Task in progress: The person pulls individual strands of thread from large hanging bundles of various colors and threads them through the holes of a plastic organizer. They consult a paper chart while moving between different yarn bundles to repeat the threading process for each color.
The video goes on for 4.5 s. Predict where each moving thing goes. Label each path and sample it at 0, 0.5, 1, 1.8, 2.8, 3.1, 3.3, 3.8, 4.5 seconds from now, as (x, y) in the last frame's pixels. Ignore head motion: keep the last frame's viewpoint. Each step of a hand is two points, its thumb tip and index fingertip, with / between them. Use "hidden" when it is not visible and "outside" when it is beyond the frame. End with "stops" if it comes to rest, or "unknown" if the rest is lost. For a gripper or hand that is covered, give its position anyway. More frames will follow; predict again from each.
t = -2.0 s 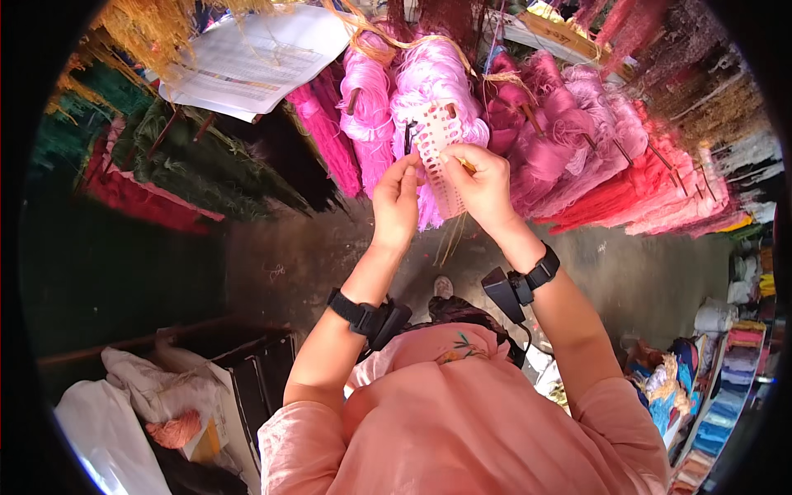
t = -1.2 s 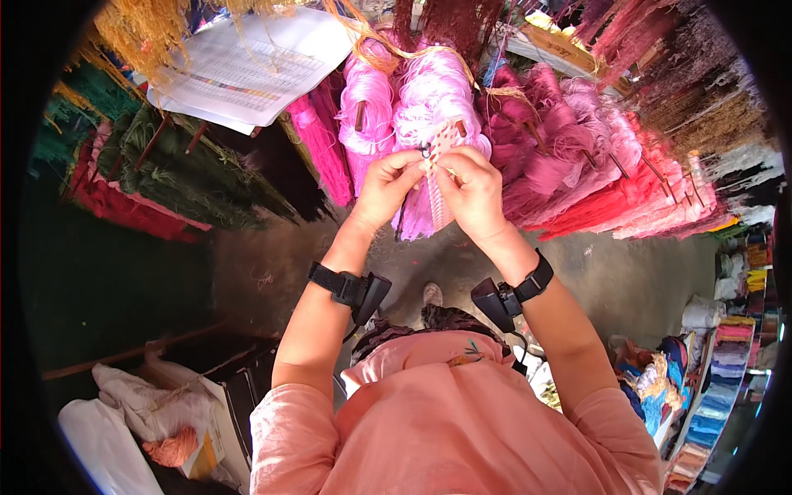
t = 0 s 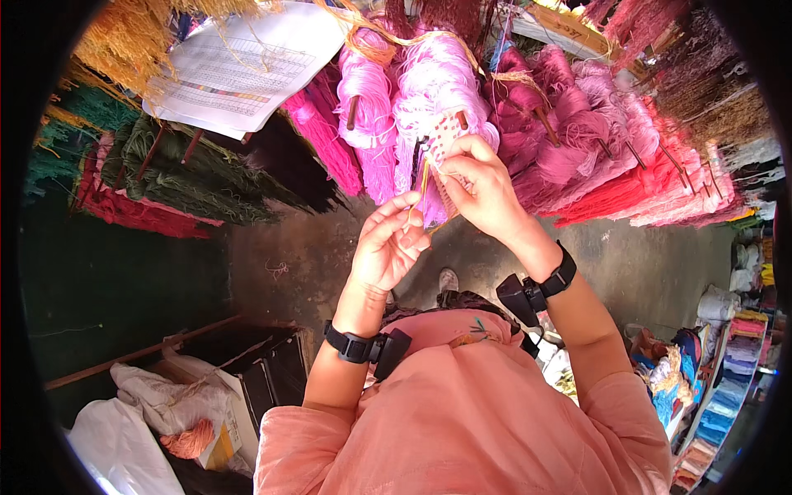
yellow-green thread strands: (423, 183) (440, 183) (359, 223) (416, 186) hidden hidden hidden hidden hidden
paper color chart: (245, 68) (245, 68) (245, 68) (245, 68) (284, 153) (274, 170) (265, 175) (266, 174) (262, 179)
left hand: (399, 210)/(412, 193) (440, 199)/(448, 181) (287, 284)/(293, 295) (181, 123)/(228, 116) (281, 270)/(280, 242) (285, 278)/(285, 255) (286, 279)/(286, 257) (285, 281)/(286, 256) (262, 257)/(269, 235)
right hand: (449, 176)/(448, 172) (458, 192)/(457, 185) (455, 180)/(440, 158) (473, 190)/(481, 182) (487, 191)/(467, 191) (496, 209)/(456, 189) (485, 212)/(449, 190) (439, 225)/(432, 226) (436, 223)/(431, 230)

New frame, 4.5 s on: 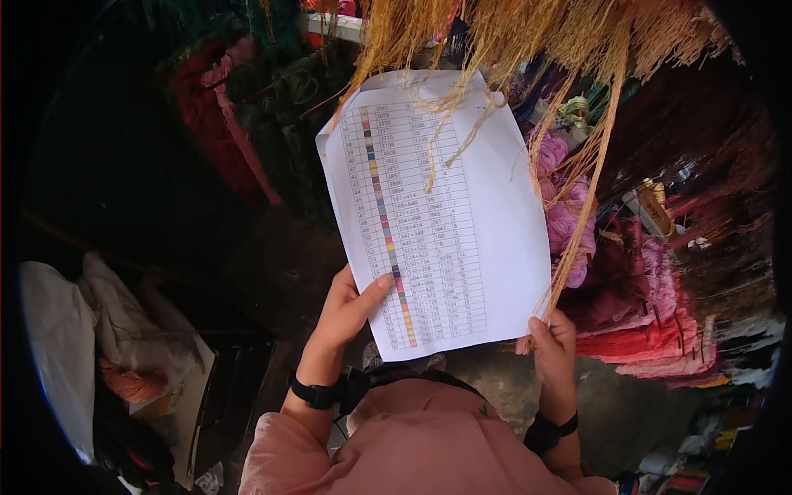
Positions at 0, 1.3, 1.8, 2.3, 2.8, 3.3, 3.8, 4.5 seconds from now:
pink plastic thread organizer: hidden (638, 342) (678, 325) hidden hidden hidden hidden hidden
paper color chart: (436, 217) (469, 137) (496, 122) stops
left hand: (387, 278)/(392, 261) (421, 141)/(425, 146) (412, 150)/(420, 166) (416, 230)/(402, 221) unknown
right hand: (536, 318)/(527, 322) (616, 321)/(621, 303) (733, 214)/(737, 197) unknown

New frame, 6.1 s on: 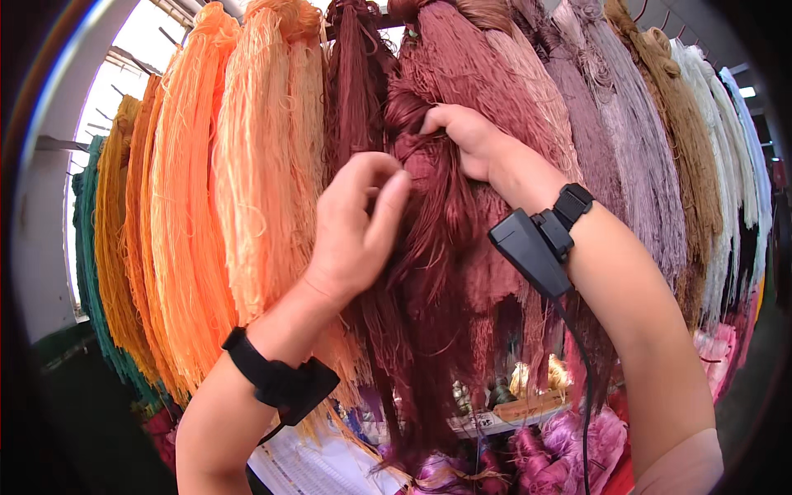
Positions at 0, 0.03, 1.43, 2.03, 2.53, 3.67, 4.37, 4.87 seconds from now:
knotted burgundy thread bundle: (431, 210) (431, 208) (402, 217) (413, 236) (413, 252) stops
left hand: (406, 185)/(402, 181) (395, 182)/(391, 180) (385, 199)/(386, 188) (379, 175)/(387, 183) (368, 170)/(378, 181) (368, 180)/(379, 189) (383, 182)/(398, 184) (380, 198)/(388, 192)
right hand: (419, 130)/(405, 127) (424, 128)/(409, 125) (394, 153)/(398, 99) (414, 153)/(406, 159) (408, 164)/(404, 168) (401, 184)/(404, 191) (414, 183)/(409, 188) (422, 158)/(420, 167)

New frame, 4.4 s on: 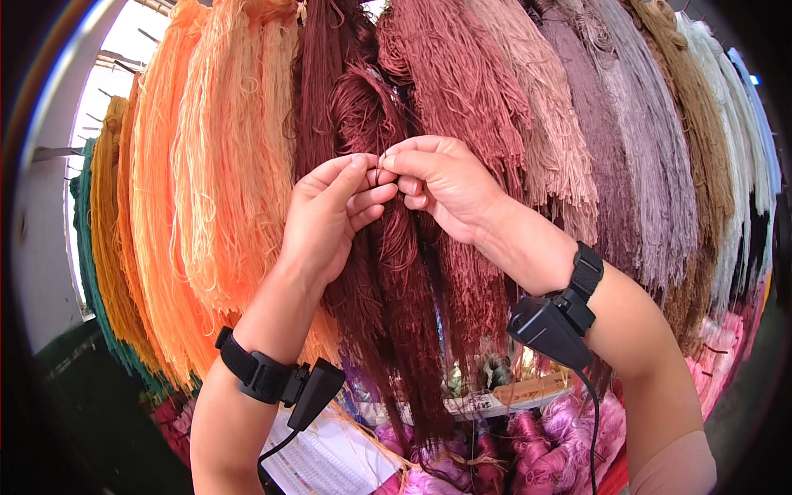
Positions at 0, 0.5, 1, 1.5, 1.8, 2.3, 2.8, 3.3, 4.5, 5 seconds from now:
burgundy thread strand: (377, 171) (367, 162) (376, 226) (328, 284) (325, 280) (340, 465) (376, 426) outside hidden outside
left hand: (357, 159)/(375, 160) (354, 176)/(363, 169) (385, 289)/(386, 285) outside outside outside outside outside unknown
right hand: (390, 158)/(385, 164) (400, 132)/(398, 141) (357, 165)/(354, 174) (368, 178)/(365, 184) (366, 170)/(362, 180) (373, 410)/(367, 407) outside outside unknown

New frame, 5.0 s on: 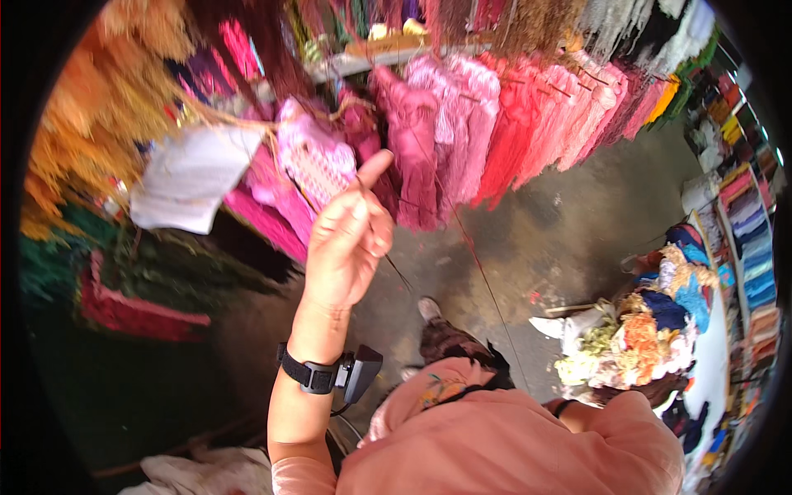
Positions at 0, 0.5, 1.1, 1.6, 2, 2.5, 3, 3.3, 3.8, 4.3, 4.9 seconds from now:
burgundy thread strand: (468, 241) (411, 256) (275, 36) (363, 149) (325, 81) (383, 241) (215, 132) (187, 147) (207, 178) (385, 309) (352, 424)
left hand: (358, 201)/(376, 211) (353, 142)/(361, 154) (272, 230)/(278, 234) (264, 39)/(292, 45) outside outside (108, 66)/(117, 65) (112, 73)/(118, 79) (146, 241)/(161, 248) (327, 440)/(337, 439) (324, 458)/(334, 448)
right hand: (527, 421)/(528, 415) (548, 395)/(549, 392) (586, 380)/(587, 374) (557, 396)/(560, 392) (552, 408)/(556, 403) (576, 385)/(579, 381) (652, 253)/(652, 256) (686, 224)/(686, 221) (579, 186)/(579, 184) (383, 291)/(382, 297) (346, 412)/(348, 417)

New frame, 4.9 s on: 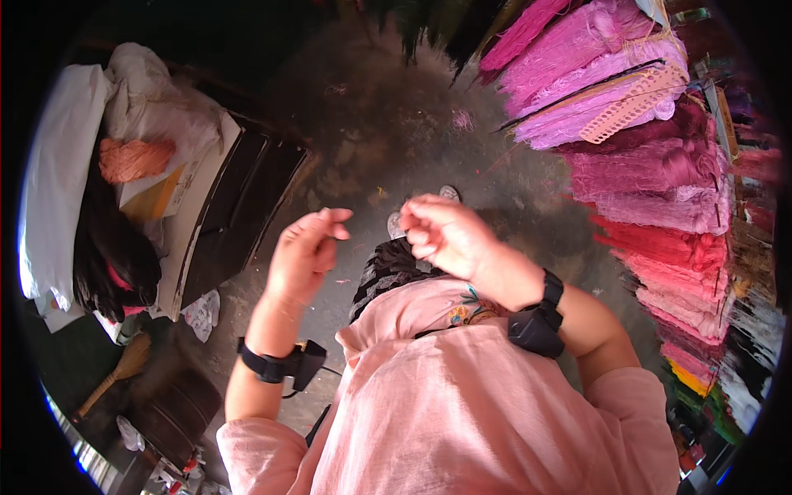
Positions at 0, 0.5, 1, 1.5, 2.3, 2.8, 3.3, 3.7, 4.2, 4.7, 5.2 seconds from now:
burgundy thread strand: (402, 220) (449, 228) (482, 214) (481, 174) (469, 200) (466, 219) (478, 224) (470, 227) (481, 229) (480, 229) (489, 234)
left hand: (323, 213)/(345, 216) (462, 243)/(460, 242) (482, 249)/(480, 245) (495, 231)/(495, 231) (443, 210)/(454, 209) (463, 221)/(471, 222) (483, 236)/(486, 239) (481, 240)/(481, 242) (489, 250)/(486, 245) (450, 235)/(459, 197) (458, 231)/(461, 235)
right hand: (415, 204)/(409, 210) (457, 212)/(443, 217) (486, 196)/(482, 199) (498, 174)/(481, 173) (493, 213)/(481, 217) (484, 213)/(471, 223) (482, 199)/(463, 225) (475, 204)/(457, 232) (465, 210)/(458, 220) (488, 236)/(489, 242) (520, 246)/(516, 251)

